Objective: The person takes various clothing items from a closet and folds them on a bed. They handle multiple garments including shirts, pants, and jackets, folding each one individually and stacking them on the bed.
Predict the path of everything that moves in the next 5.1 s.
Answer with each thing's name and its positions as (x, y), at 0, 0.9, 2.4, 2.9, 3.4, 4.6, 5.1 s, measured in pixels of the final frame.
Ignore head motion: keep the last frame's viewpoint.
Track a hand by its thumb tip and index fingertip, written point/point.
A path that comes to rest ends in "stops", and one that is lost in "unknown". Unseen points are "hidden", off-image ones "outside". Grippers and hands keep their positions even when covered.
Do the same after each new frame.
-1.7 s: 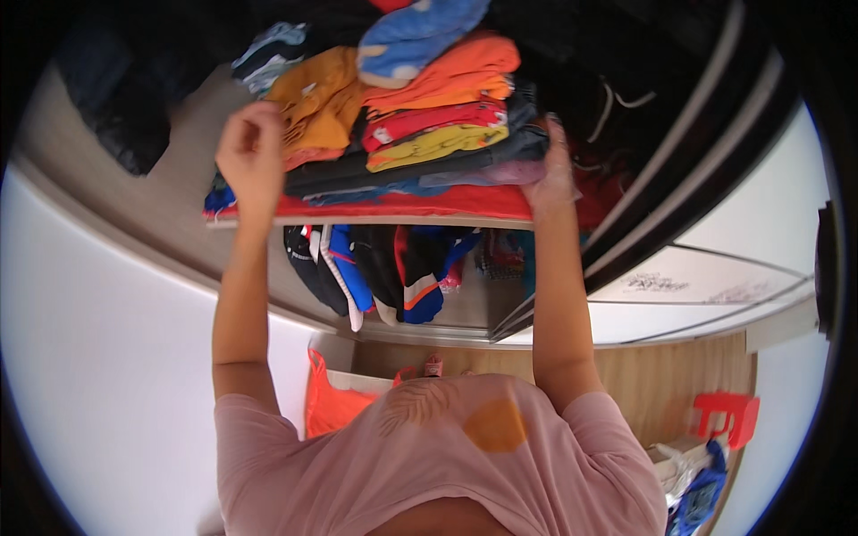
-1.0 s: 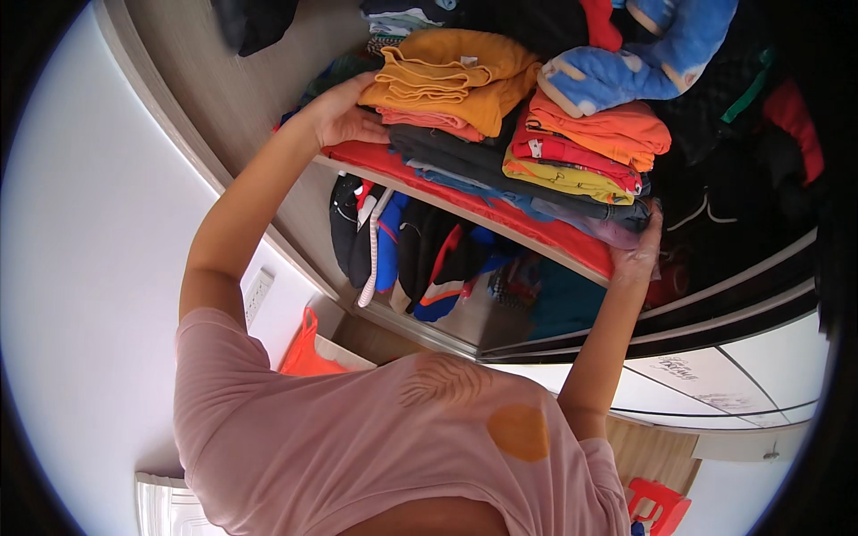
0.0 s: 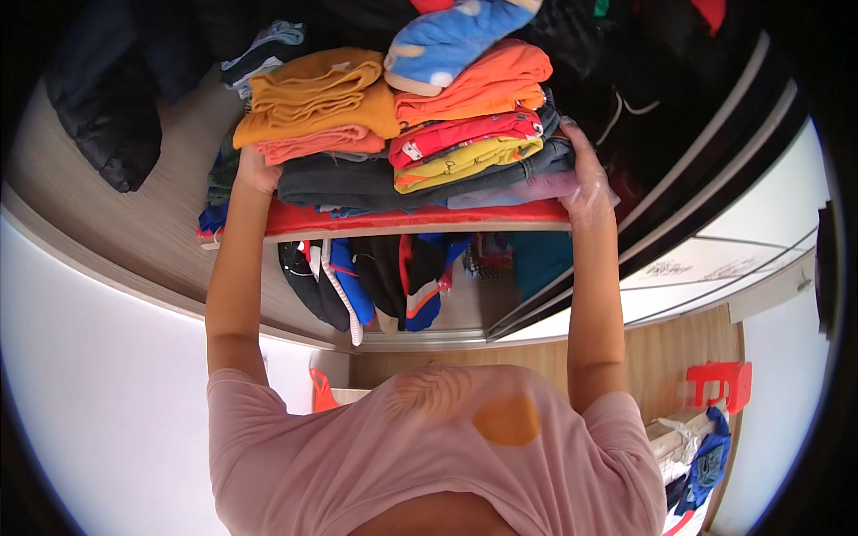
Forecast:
stack of orange, yellow and dark folded clothes: (402, 131) (423, 228) (605, 483) (602, 529) outside stops
right hand: (565, 120)/(548, 118) (612, 291)/(607, 242) outside outside outside (574, 499)/(574, 493) (660, 385)/(662, 381)

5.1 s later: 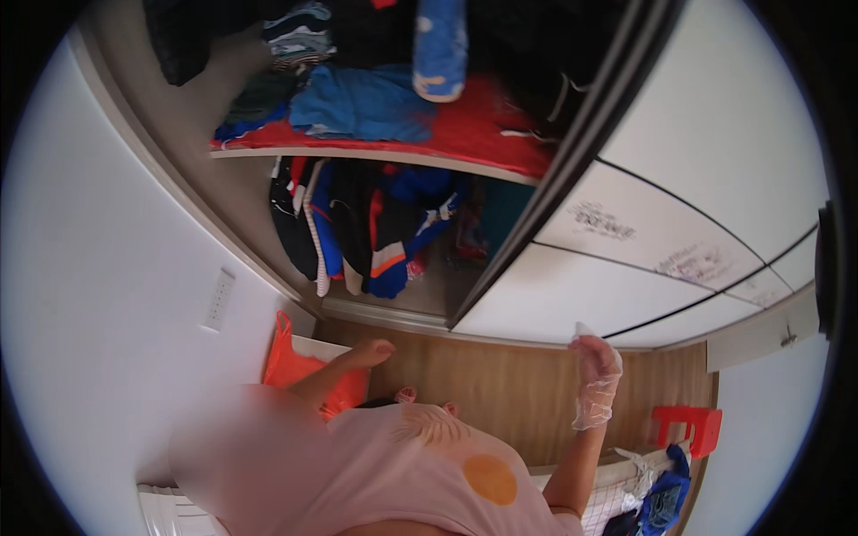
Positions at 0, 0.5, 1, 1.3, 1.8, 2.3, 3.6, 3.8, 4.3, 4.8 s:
bright blue drawstring garment: (362, 103) (362, 103) (341, 123) (409, 293) (502, 503) hidden hidden hidden outside outside
small stack of green and navy clothes: (255, 105) (255, 105) (255, 105) (255, 105) (255, 105) (255, 105) (316, 121) (354, 162) (504, 371) (554, 529)
left hand: (388, 353)/(392, 350) (370, 317)/(375, 310) (336, 327)/(341, 319) (369, 325)/(376, 316) (418, 382)/(429, 376) (422, 365)/(431, 359) (286, 143)/(296, 120) (316, 198)/(341, 170) (448, 400)/(486, 391) (478, 428)/(497, 424)
right hand: (579, 348)/(580, 342) (382, 140)/(381, 118) (361, 107)/(381, 92) (468, 282)/(479, 246) (517, 516)/(508, 511) (533, 480)/(529, 477) (414, 279)/(407, 266) (416, 195)/(381, 192) (495, 377)/(492, 370) (545, 532)/(548, 531)

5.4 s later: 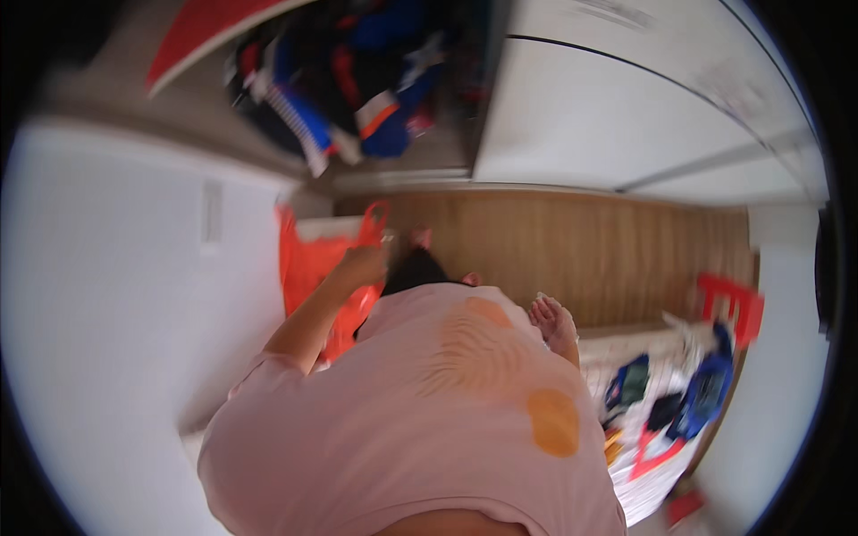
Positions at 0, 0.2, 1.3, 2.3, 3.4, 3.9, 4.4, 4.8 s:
left hand: (382, 270)/(383, 255) (382, 317)/(378, 307) (384, 316)/(384, 311) (361, 292)/(367, 294) (345, 267)/(351, 267) (336, 263)/(337, 259) (328, 252)/(330, 250) (245, 154)/(247, 145)
right hand: (551, 299)/(543, 296) (538, 279)/(536, 277) (551, 262)/(551, 262) (492, 246)/(489, 247) outside outside outside outside

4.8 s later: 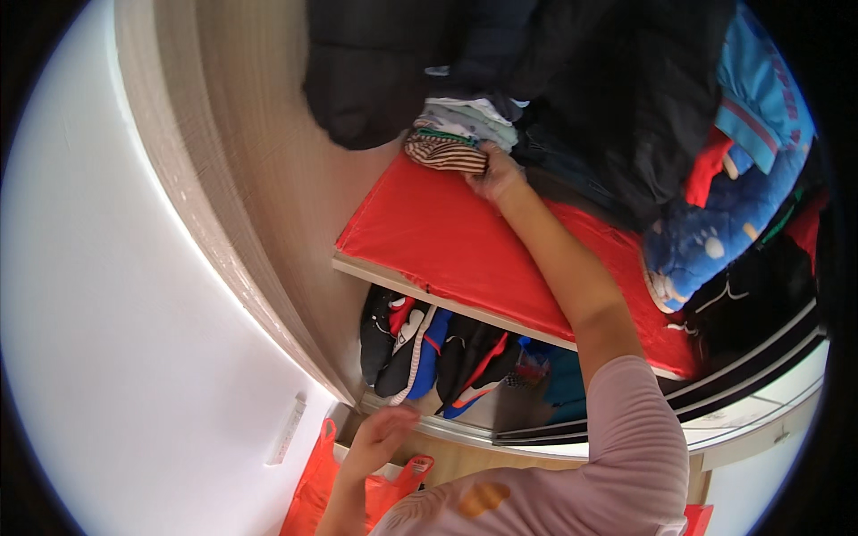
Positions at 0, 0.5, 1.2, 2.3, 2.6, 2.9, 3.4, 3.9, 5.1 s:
stack of pale, grey and striped folded clothes: (463, 134) (457, 139) (453, 119) (472, 169) (454, 168) (445, 165) (475, 229) (462, 269) outside
cream top with red heart and blue trim: hidden hidden hidden hidden hidden hidden (505, 116) (451, 192) outside
light blue folded pants: hidden hidden (474, 83) (477, 126) (466, 120) (458, 118) (495, 180) (509, 276) hidden
left hand: (408, 428)/(412, 418) (517, 63)/(507, 71) (475, 42)/(477, 22) (497, 84)/(504, 76) (473, 73)/(473, 64) (458, 73)/(458, 60) (537, 104)/(537, 94) (505, 172)/(474, 98) outside/(627, 534)
right hand: (481, 143)/(475, 144) (462, 136)/(451, 133) (468, 140)/(459, 144) (485, 244)/(481, 242) (516, 236)/(514, 228) (496, 234)/(493, 220) (545, 267)/(507, 266) (520, 334)/(490, 329) outside

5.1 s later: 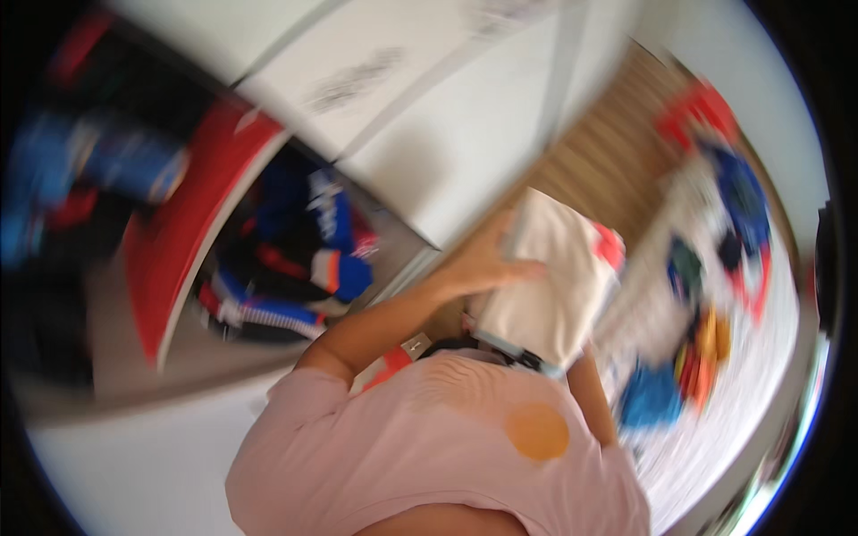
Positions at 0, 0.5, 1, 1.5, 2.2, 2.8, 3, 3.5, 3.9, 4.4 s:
stack of pale, grey and striped folded clothes: (547, 284) (578, 355) (586, 384) (590, 414) (589, 414) hidden hidden hidden hidden hidden
red shelf liner: (181, 221) (181, 221) (181, 221) (181, 221) (181, 221) (181, 221) (181, 221) (181, 221) (154, 270) (155, 258)
cream top with red heart and blue trim: (550, 279) (576, 349) (586, 383) (590, 425) (586, 426) hidden hidden hidden hidden hidden
left hand: (535, 269)/(522, 221) (611, 348)/(614, 321) (619, 385)/(622, 361) (602, 425)/(614, 394) (562, 325)/(560, 320) (429, 304)/(432, 305) (364, 325)/(365, 321) (164, 342)/(147, 338) (158, 334)/(150, 334) (136, 339)/(134, 336)
right hand: (570, 291)/(559, 285) (585, 380)/(582, 369) (588, 405)/(586, 399) (596, 446)/(594, 443) (595, 447)/(599, 449) (614, 295)/(615, 286) (537, 278)/(535, 274) (476, 261)/(478, 261) (473, 259)/(479, 259) (460, 282)/(465, 280)

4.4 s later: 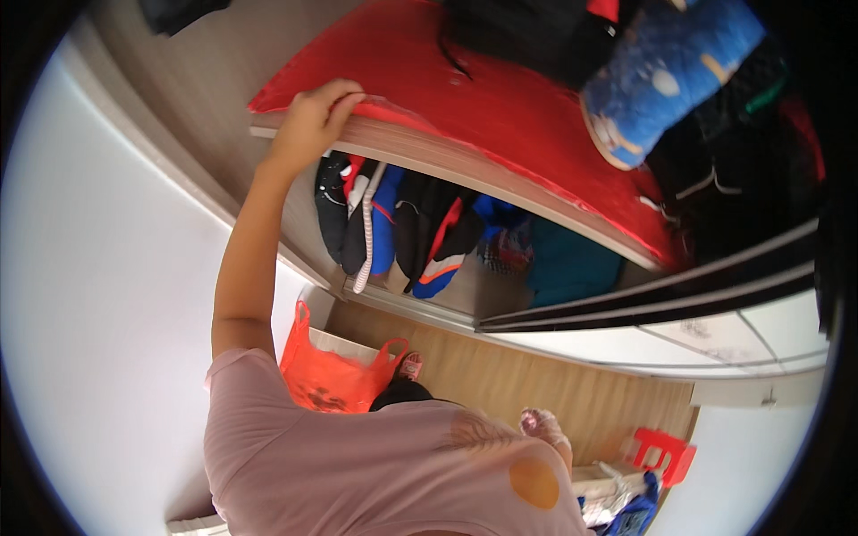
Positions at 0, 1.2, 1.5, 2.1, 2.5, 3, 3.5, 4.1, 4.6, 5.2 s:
cream top with red heart and blue trim: hidden outside outside outside outside outside outside outside (493, 505) (480, 508)
left hand: (350, 101)/(348, 93) (572, 458)/(571, 458) (539, 502)/(539, 505) outside outside outside (520, 526)/(519, 527) (525, 516)/(522, 518) (508, 511)/(507, 504) (480, 507)/(497, 502)
right hand: (522, 420)/(524, 421) (379, 524)/(372, 519) outside outside outside outside outside outside outside outside

